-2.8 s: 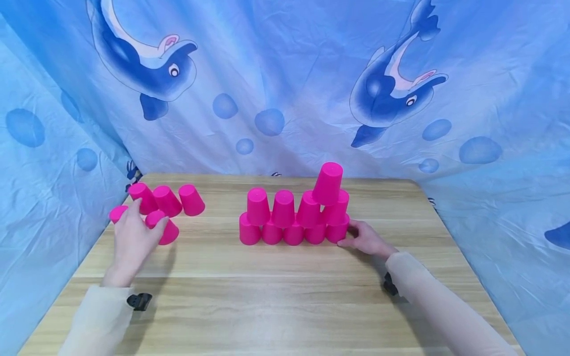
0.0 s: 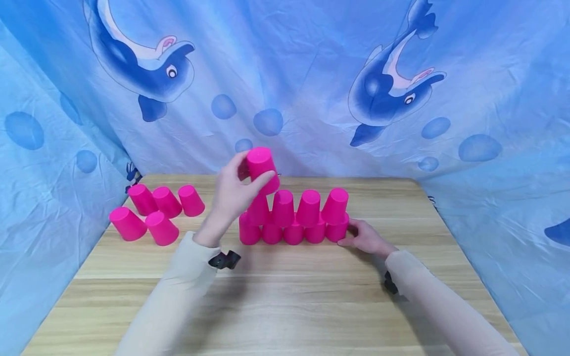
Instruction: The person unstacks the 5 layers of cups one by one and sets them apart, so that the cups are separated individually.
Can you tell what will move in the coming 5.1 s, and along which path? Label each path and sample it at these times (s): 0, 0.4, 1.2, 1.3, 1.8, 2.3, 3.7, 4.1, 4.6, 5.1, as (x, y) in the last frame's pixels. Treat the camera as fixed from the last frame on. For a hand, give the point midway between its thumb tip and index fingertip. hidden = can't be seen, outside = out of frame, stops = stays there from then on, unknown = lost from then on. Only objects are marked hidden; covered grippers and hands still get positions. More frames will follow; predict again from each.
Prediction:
pink plastic cup: (264, 170) (230, 174) (197, 210) (193, 216) (184, 224) (182, 224) (178, 226) stops
pink plastic cup: (259, 209) (259, 209) (259, 209) (259, 209) (259, 209) (259, 209) (254, 205) (236, 206) (214, 211) (165, 212)
left hand: (260, 163) (224, 166) (188, 203) (184, 209) (174, 219) (171, 214) (251, 201) (233, 202) (207, 205) (157, 208)

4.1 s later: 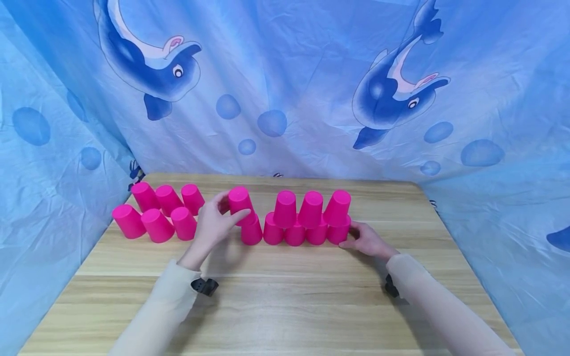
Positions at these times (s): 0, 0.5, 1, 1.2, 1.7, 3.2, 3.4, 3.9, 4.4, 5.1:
pink plastic cup: (241, 206) (219, 210) (171, 210) (153, 218) (121, 236) (115, 246) stops
left hand: (237, 201) (211, 204) (162, 206) (144, 211) (111, 229) (91, 236) (96, 224) (200, 206) (263, 204) (282, 203)

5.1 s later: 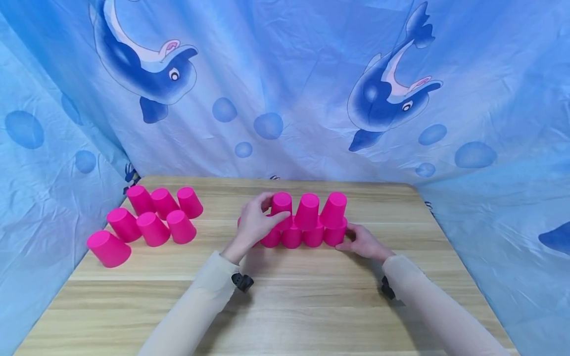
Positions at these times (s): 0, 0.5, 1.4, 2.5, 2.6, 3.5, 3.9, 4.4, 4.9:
pink plastic cup: (281, 211) (260, 210) (212, 230) (144, 253) (142, 253) (134, 252) stops
left hand: (278, 204) (255, 204) (202, 224) (129, 248) (128, 249) (147, 222) (233, 218) (289, 213) (307, 207)

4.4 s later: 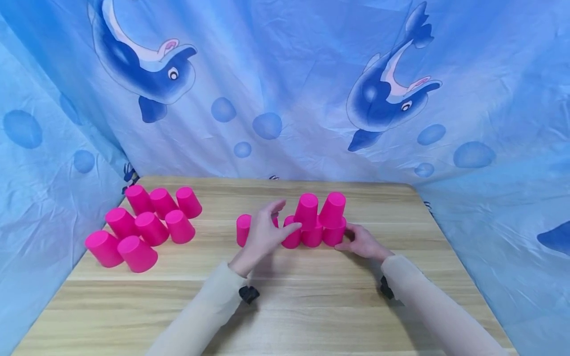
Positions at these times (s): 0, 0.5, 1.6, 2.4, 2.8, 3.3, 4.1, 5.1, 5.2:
pink plastic cup: (306, 212) (307, 209) (239, 232) (176, 249) (168, 250) (164, 253) (166, 254) (168, 250) (168, 250)
left hand: (288, 213) (306, 207) (233, 227) (167, 243) (159, 243) (155, 247) (157, 249) (227, 214) (247, 211)

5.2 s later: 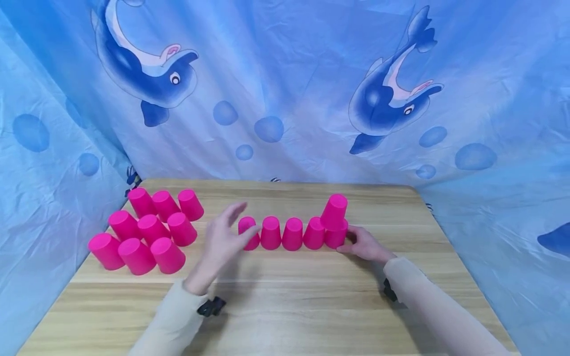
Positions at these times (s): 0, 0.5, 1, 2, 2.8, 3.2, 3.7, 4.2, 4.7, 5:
pink plastic cup: (334, 212) (334, 212) (336, 212) (282, 189) (230, 197) (225, 203) (223, 204) stops
left hand: (247, 216) (314, 207) (335, 206) (281, 182) (223, 190) (217, 196) (216, 198) (214, 198) (211, 200) (209, 196)

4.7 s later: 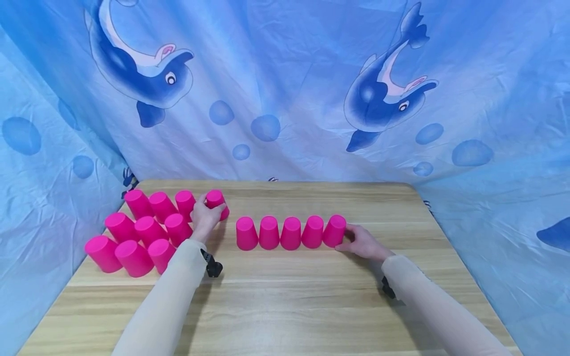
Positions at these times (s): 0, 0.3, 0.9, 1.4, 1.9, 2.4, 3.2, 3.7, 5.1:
pink plastic cup: (247, 233) (247, 233) (247, 233) (246, 233) (228, 229) (218, 225) (212, 222) stops
left hand: (208, 200) (206, 196) (242, 222) (242, 230) (224, 224) (211, 220) (204, 218) (202, 216) (265, 228)

